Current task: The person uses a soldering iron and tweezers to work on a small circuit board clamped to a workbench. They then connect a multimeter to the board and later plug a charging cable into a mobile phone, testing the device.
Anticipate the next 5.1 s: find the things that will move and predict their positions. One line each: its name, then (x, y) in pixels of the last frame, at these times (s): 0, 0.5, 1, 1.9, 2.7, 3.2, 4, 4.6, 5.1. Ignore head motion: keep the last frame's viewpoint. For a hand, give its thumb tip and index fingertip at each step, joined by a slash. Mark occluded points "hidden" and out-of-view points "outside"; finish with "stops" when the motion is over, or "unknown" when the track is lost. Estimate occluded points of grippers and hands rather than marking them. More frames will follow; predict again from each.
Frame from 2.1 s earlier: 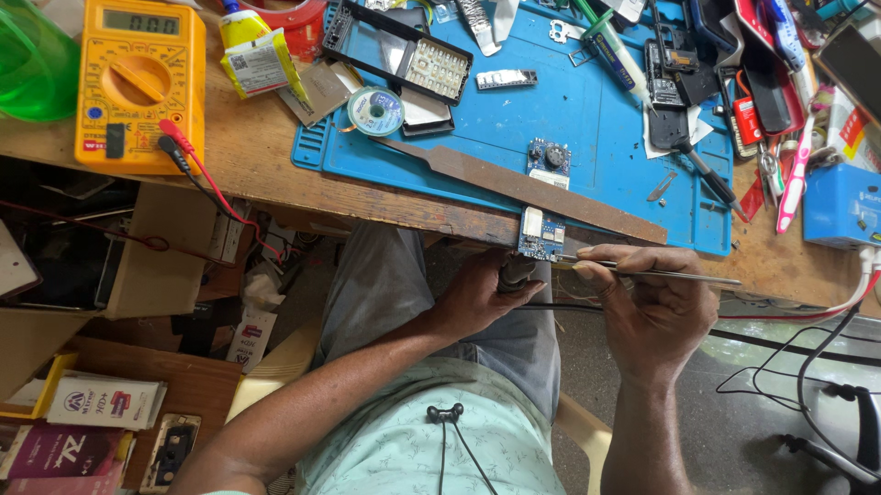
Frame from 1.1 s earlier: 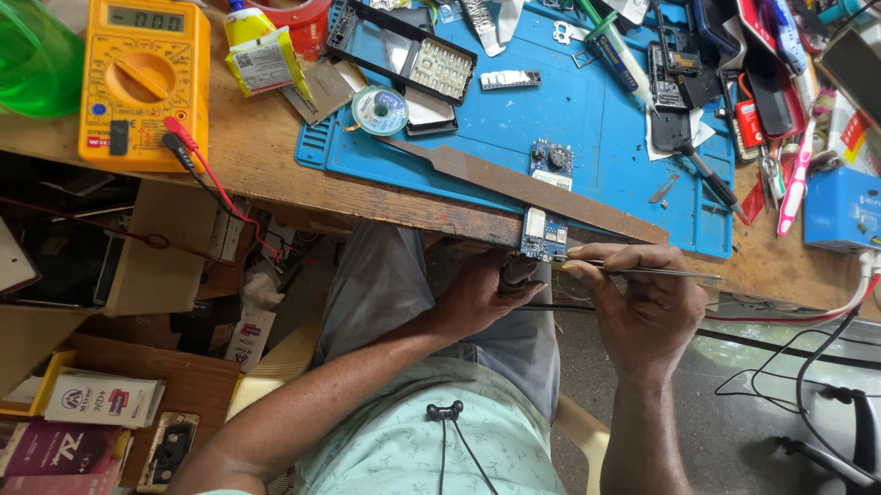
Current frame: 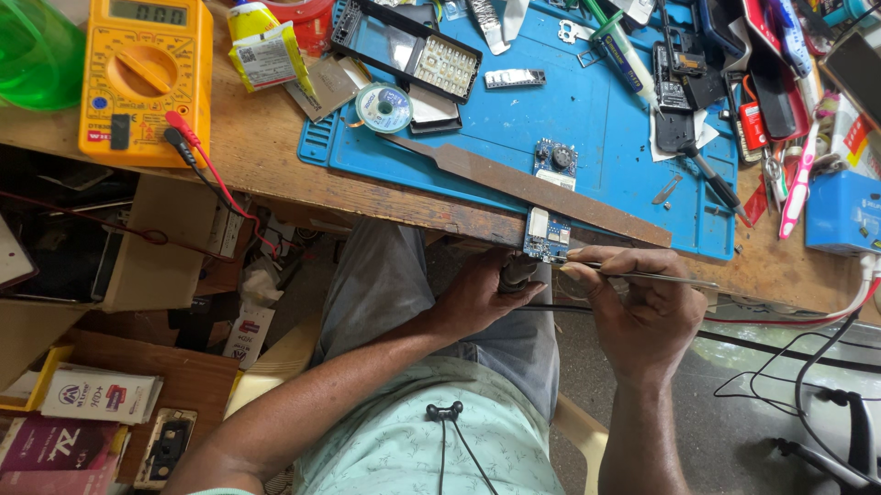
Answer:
metal tweezers: (633, 275) (633, 276) (632, 276) (645, 273) (642, 268) (644, 269) (617, 276) (567, 266) (559, 266)
black hot-air soldering handpiece: (518, 272) (511, 276) (506, 278) (506, 277) (515, 274) (515, 274) (475, 275) (456, 268) (455, 269)
left hand: (541, 290)/(533, 261) (536, 295)/(527, 264) (533, 297)/(526, 264) (533, 297)/(525, 267) (539, 294)/(530, 267) (540, 295)/(530, 266) (505, 287)/(491, 276) (486, 281)/(474, 271) (486, 280)/(477, 270)
right hand: (580, 270)/(614, 263) (576, 271)/(609, 264) (575, 270)/(607, 263) (591, 270)/(627, 261) (592, 263)/(628, 261) (595, 262)/(630, 261) (579, 275)/(596, 268) (534, 271)/(552, 258) (525, 272)/(541, 256)

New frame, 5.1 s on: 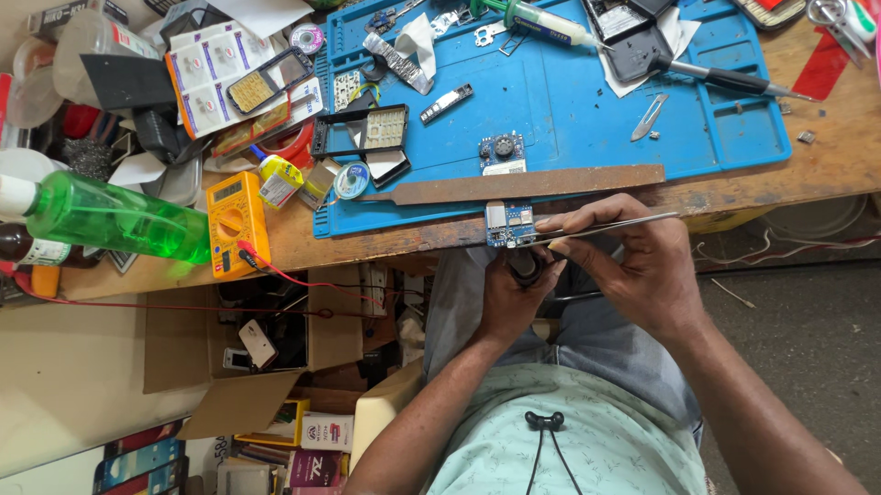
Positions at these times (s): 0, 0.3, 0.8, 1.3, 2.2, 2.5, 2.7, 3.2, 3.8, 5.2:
metal tweezers: (597, 230) (606, 229) (632, 218) (639, 212) (656, 204) (658, 203) (661, 201) (663, 201) (679, 191) (691, 194)
black hot-air soldering handpiece: (523, 264) (533, 261) (547, 251) (554, 249) (563, 245) (565, 244) (569, 244) (569, 241) (573, 244) (586, 242)
left hand: (562, 267)/(547, 259) (571, 262)/(554, 257) (587, 254)/(571, 253) (594, 253)/(574, 252) (599, 250)/(576, 246) (602, 245)/(580, 231) (604, 246)/(581, 229) (607, 247)/(585, 227) (609, 247)/(582, 214) (621, 246)/(603, 219)
right hand: (564, 247)/(569, 226) (572, 245)/(581, 225) (598, 233)/(606, 215) (604, 226)/(613, 212) (619, 220)/(633, 205) (620, 218)/(636, 201) (622, 217)/(638, 200) (625, 217)/(641, 200) (636, 208)/(655, 188) (645, 213)/(662, 192)

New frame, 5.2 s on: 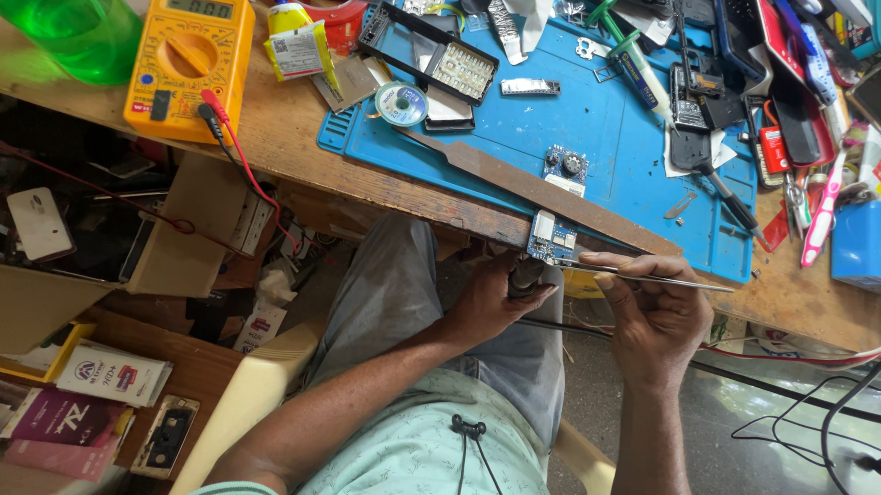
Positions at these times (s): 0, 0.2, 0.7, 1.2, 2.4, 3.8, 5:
metal tweezers: (647, 278) (647, 276) (653, 281) (660, 281) (687, 269) (666, 283) (654, 278)
left hand: (552, 292)/(545, 263) (552, 291)/(542, 262) (553, 292)/(545, 267) (554, 293)/(545, 264) (542, 297)/(531, 283) (547, 298)/(540, 269) (555, 295)/(544, 265)
right hand: (603, 276)/(628, 267) (604, 277)/(627, 267) (608, 279)/(630, 271) (613, 279)/(640, 269) (646, 271)/(675, 258) (631, 284)/(666, 277) (616, 278)/(646, 276)

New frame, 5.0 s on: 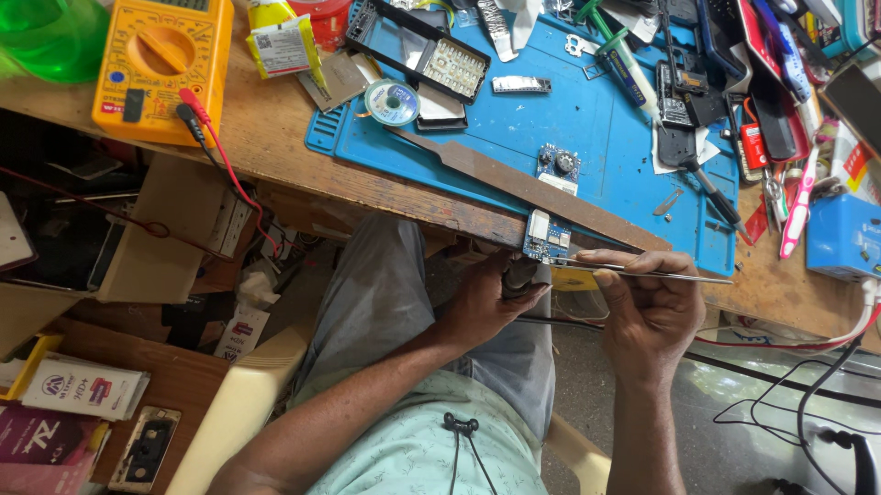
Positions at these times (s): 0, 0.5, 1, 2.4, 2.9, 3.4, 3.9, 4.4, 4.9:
metal tweezers: (641, 272) (646, 273) (646, 275) (642, 273) (640, 274) (638, 273) (666, 274) (647, 270) (646, 269)
right hand: (604, 273)/(634, 270) (608, 273)/(638, 265) (608, 276)/(638, 271) (598, 274)/(621, 262) (593, 272)/(614, 260) (590, 272)/(608, 260) (624, 268)/(654, 267) (612, 269)/(642, 264) (612, 266)/(641, 268)

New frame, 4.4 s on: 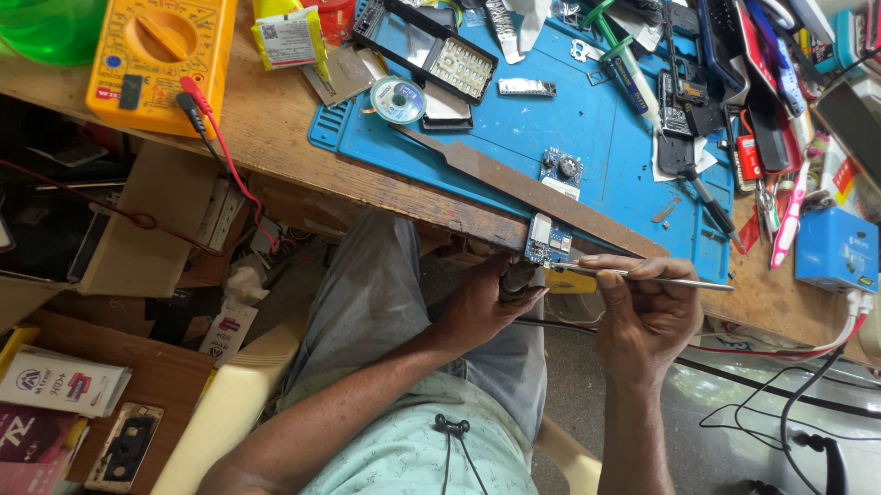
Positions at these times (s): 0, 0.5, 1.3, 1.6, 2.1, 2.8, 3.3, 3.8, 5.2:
metal tweezers: (643, 276) (643, 275) (602, 278) (594, 278) (584, 276) (589, 277) (588, 284) (589, 282) (605, 283)
black hot-air soldering handpiece: (516, 279) (519, 278) (490, 279) (484, 280) (475, 279) (475, 278) (478, 277) (479, 277) (492, 279)
left hand: (543, 295)/(531, 269) (545, 294)/(535, 269) (522, 293)/(511, 280) (516, 291)/(504, 279) (507, 291)/(496, 276) (506, 291)/(493, 282) (509, 290)/(498, 272) (510, 291)/(498, 275) (524, 292)/(510, 281)
right hand: (609, 274)/(639, 270) (608, 272)/(637, 274) (570, 278)/(598, 271) (560, 277)/(587, 270) (549, 278)/(573, 270) (553, 277)/(580, 270) (555, 282)/(577, 274) (554, 281)/(578, 274) (572, 283)/(597, 274)

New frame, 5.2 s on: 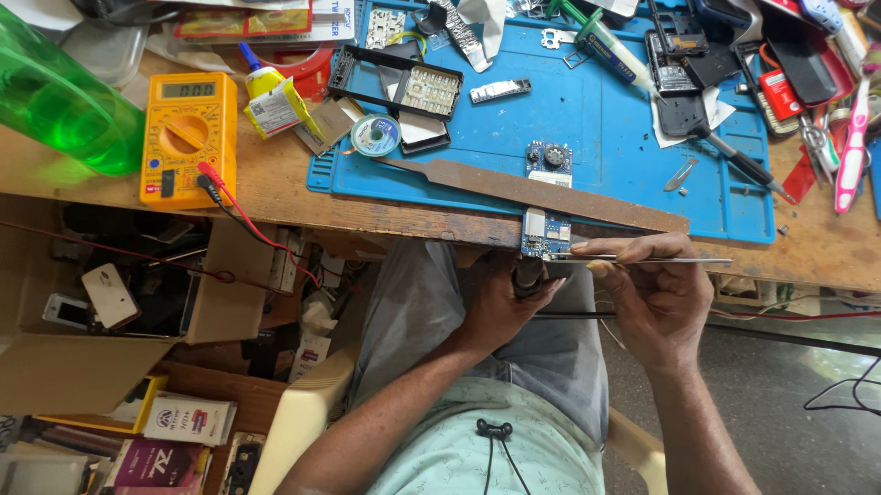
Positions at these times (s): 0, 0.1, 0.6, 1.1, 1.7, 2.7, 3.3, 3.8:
black hot-air soldering handpiece: (527, 275) (530, 275) (536, 276) (534, 276) (507, 291) (532, 277) (527, 277) (520, 278)
left hand: (562, 282)/(546, 274) (564, 283)/(548, 273) (567, 285)/(548, 277) (566, 287)/(549, 276) (539, 294)/(526, 282) (565, 286)/(550, 274) (561, 287)/(543, 273) (555, 286)/(538, 276)

